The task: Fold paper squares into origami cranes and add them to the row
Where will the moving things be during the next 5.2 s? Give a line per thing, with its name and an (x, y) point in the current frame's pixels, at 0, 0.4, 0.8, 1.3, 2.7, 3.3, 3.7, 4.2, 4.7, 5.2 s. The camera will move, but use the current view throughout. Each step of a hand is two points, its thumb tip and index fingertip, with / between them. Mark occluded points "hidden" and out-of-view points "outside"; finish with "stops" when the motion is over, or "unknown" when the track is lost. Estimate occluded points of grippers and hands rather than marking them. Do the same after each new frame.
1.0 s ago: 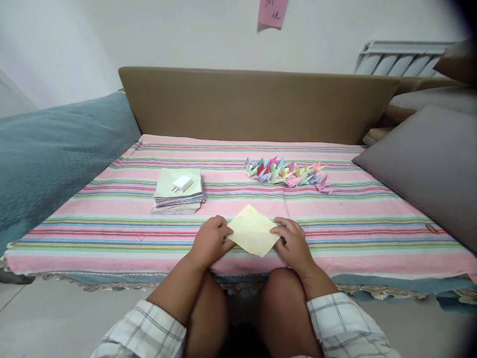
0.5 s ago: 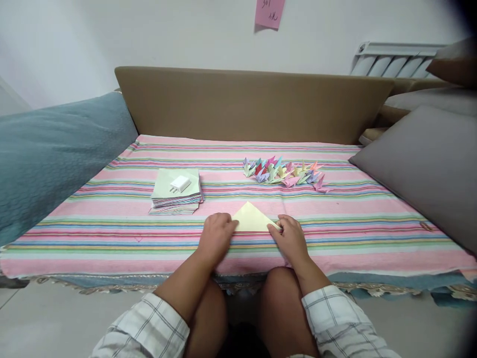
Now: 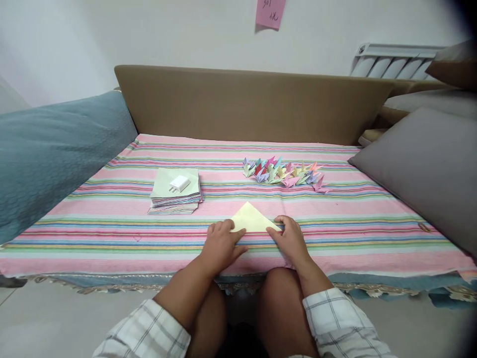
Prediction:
left hand: (245, 247)/(246, 231) (226, 232)/(224, 232) (228, 229)/(228, 221) (221, 229)/(230, 231) (238, 256)/(236, 223) (225, 229)/(232, 221) (226, 219)/(227, 220) (230, 213)/(225, 221) (235, 221)/(232, 220) (239, 228)/(240, 225)
right hand: (269, 227)/(274, 221) (279, 228)/(275, 219) (273, 230)/(271, 223) (273, 230)/(269, 229) (273, 242)/(262, 224) (274, 238)/(265, 221) (272, 227)/(269, 224) (267, 220)/(265, 213) (249, 228)/(246, 220) (249, 224)/(245, 218)

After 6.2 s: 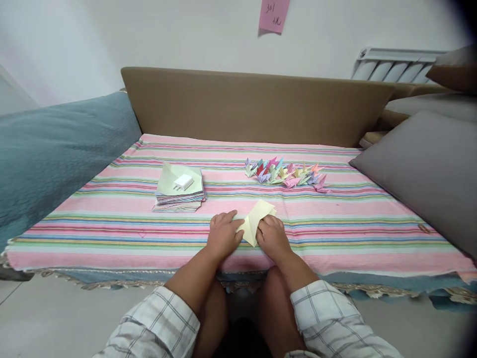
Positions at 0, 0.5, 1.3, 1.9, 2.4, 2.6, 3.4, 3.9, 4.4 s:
yellow origami paper: (254, 221) (255, 218) (254, 222) (253, 225) (253, 231) stops
right hand: (257, 227)/(254, 228) (251, 230)/(246, 224) (287, 207)/(276, 199) (274, 211)/(262, 202) (267, 214)/(257, 206) (267, 214)/(255, 211) (259, 223)/(256, 221) (259, 224)/(249, 219) (270, 231)/(261, 228)

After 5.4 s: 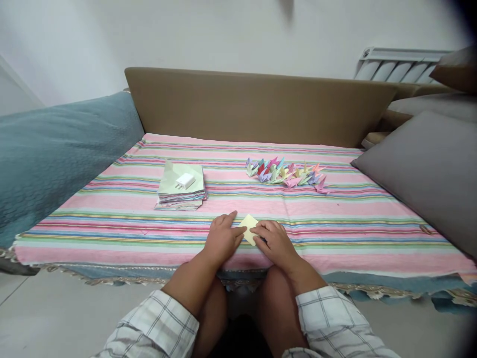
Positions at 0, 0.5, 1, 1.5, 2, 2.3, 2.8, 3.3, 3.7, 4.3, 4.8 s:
left hand: (241, 235)/(246, 229) (239, 231)/(243, 223) (246, 243)/(254, 242) (258, 257)/(255, 239) (238, 241)/(250, 235) (237, 239)/(245, 222) (235, 236)/(237, 220) (238, 230)/(236, 222) (237, 232)/(239, 229) (238, 234)/(241, 229) (240, 234)/(243, 227)
right hand: (255, 237)/(250, 231) (257, 239)/(253, 238) (265, 242)/(257, 244) (262, 232)/(257, 231) (261, 231)/(255, 230) (258, 229)/(252, 226) (257, 231)/(252, 227) (256, 231)/(252, 226) (255, 232)/(252, 225) (253, 230)/(249, 226) (251, 234)/(247, 222)

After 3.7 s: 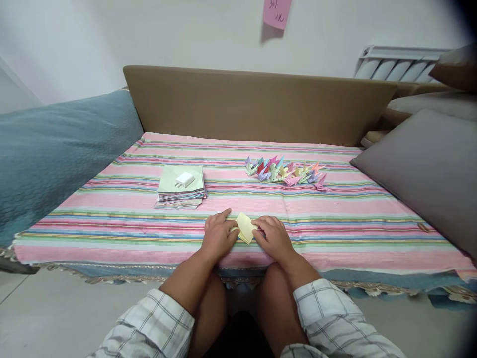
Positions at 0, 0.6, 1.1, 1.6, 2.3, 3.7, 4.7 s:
left hand: (237, 230)/(239, 228) (238, 232)/(241, 227) (240, 232)/(243, 226) (239, 233)/(243, 230) (242, 233)/(247, 227) (252, 241)/(250, 225) (252, 242)/(249, 222)

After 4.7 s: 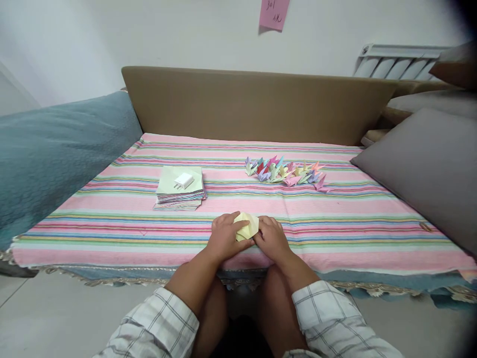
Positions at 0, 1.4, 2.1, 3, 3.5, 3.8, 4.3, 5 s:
left hand: (252, 243)/(249, 223) (251, 236)/(248, 224) (254, 239)/(249, 228) (240, 223)/(236, 215) (234, 223)/(235, 222) (231, 221)/(235, 214) (236, 237)/(230, 235) (234, 226)/(243, 217)
right hand: (257, 231)/(251, 228) (257, 230)/(254, 231) (260, 220)/(258, 215) (254, 224)/(252, 218) (253, 225)/(251, 221) (253, 225)/(251, 221) (252, 225)/(250, 222) (252, 226)/(251, 225)

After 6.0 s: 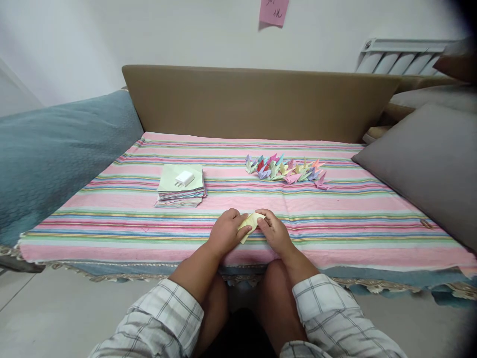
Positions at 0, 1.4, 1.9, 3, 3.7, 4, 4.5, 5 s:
right hand: (259, 219)/(255, 213) (260, 224)/(261, 230) (259, 226)/(252, 223) (263, 224)/(264, 226) (265, 225)/(264, 227) (268, 224)/(268, 226) (263, 222)/(261, 218) (262, 222)/(259, 223)

